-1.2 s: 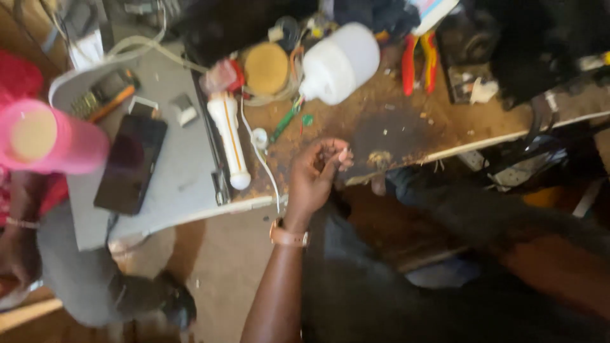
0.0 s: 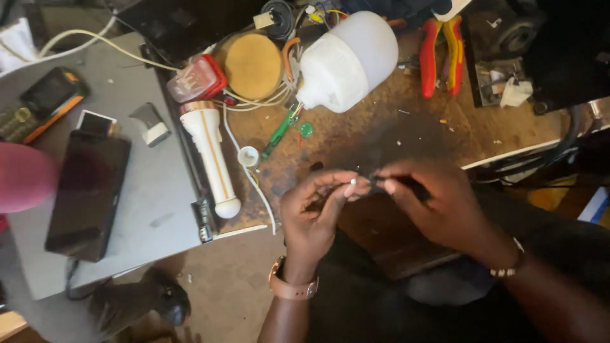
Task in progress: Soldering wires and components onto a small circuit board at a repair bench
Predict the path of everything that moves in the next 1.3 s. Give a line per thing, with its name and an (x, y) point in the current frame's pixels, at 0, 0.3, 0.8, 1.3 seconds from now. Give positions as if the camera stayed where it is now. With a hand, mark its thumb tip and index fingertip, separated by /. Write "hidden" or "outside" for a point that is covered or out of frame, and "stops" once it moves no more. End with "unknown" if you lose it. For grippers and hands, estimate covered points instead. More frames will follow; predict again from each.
tiny white and silver component: (354, 181) (367, 193) (377, 201) (379, 206)
small thin dark metal tool: (376, 179) (381, 198) (386, 206) (389, 209)
left hand: (353, 188)/(353, 177) (363, 194)/(363, 187) (376, 202)/(377, 197) (376, 204)/(377, 199)
right hand: (385, 184)/(379, 174) (389, 200)/(380, 191) (390, 210)/(382, 199) (392, 212)/(386, 203)

